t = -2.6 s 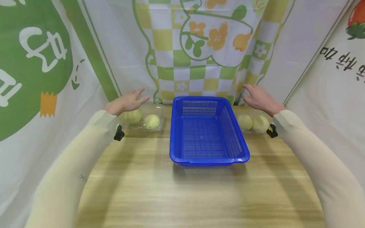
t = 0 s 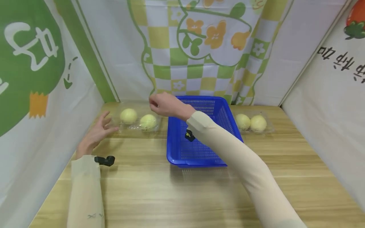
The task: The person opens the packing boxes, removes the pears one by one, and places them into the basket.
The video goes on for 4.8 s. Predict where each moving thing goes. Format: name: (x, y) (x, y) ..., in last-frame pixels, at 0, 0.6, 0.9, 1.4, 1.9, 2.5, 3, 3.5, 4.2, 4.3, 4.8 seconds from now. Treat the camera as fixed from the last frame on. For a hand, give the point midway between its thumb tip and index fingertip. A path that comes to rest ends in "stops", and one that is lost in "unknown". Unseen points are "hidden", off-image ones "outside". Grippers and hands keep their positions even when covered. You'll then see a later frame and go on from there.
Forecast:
right hand: (150, 107) (135, 116) (132, 121) (133, 126) (134, 126) (135, 129) (134, 129) (130, 130) (126, 129) stops

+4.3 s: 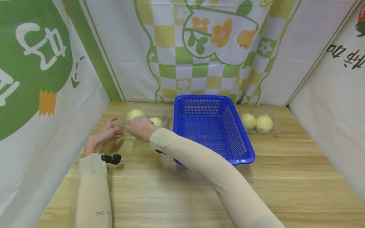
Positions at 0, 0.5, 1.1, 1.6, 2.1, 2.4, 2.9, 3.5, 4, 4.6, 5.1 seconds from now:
clear plastic clamshell box: (144, 118) (144, 118) (142, 118) (142, 119) (142, 119) (142, 125) (140, 125) (140, 125) stops
left hand: (116, 123) (117, 125) (116, 126) (117, 126) (115, 127) (113, 128) (114, 132) (113, 136) stops
right hand: (131, 130) (132, 128) (132, 128) (131, 128) (130, 125) (130, 117) (130, 116) (134, 104) (141, 96) (153, 93) (165, 91)

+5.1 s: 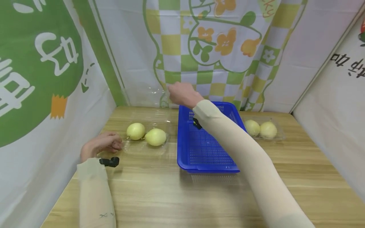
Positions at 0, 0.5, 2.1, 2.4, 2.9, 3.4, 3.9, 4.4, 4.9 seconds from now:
left hand: (118, 140) (118, 140) (119, 141) (120, 138) (118, 131) (127, 120) (148, 123) (159, 133) (161, 138)
right hand: (171, 96) (183, 97) (220, 113) (223, 115) (227, 118) stops

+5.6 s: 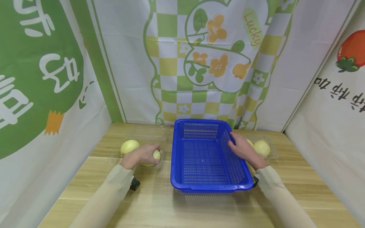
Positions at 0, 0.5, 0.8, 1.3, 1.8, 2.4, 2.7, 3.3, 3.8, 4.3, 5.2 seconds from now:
pale yellow pear: (152, 156) (152, 152) (155, 147) (164, 139) (178, 134) (193, 127) (198, 129) (208, 136) (214, 139) (215, 141) (215, 144)
left hand: (156, 155) (155, 151) (158, 146) (168, 138) (181, 132) (196, 128) (201, 129) (210, 132) (215, 134) stops

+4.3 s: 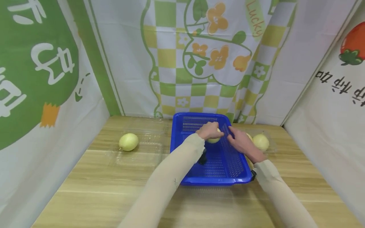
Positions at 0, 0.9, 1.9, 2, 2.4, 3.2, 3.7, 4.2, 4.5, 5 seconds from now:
left hand: (214, 132) (213, 131) (216, 126) (215, 123) (209, 117) (202, 120) (194, 126) (181, 129) (169, 129) (146, 119)

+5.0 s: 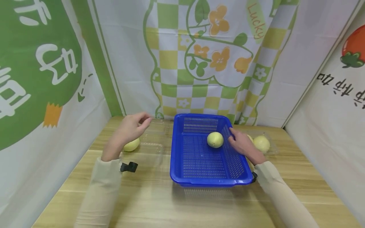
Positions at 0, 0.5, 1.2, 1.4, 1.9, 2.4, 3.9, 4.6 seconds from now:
pale yellow pear: (131, 144) (131, 144) (131, 144) (131, 144) (131, 144) (132, 144) (138, 143) (147, 134)
left hand: (148, 120) (138, 122) (134, 131) (134, 132) (135, 135) (137, 137) (142, 138) (152, 128)

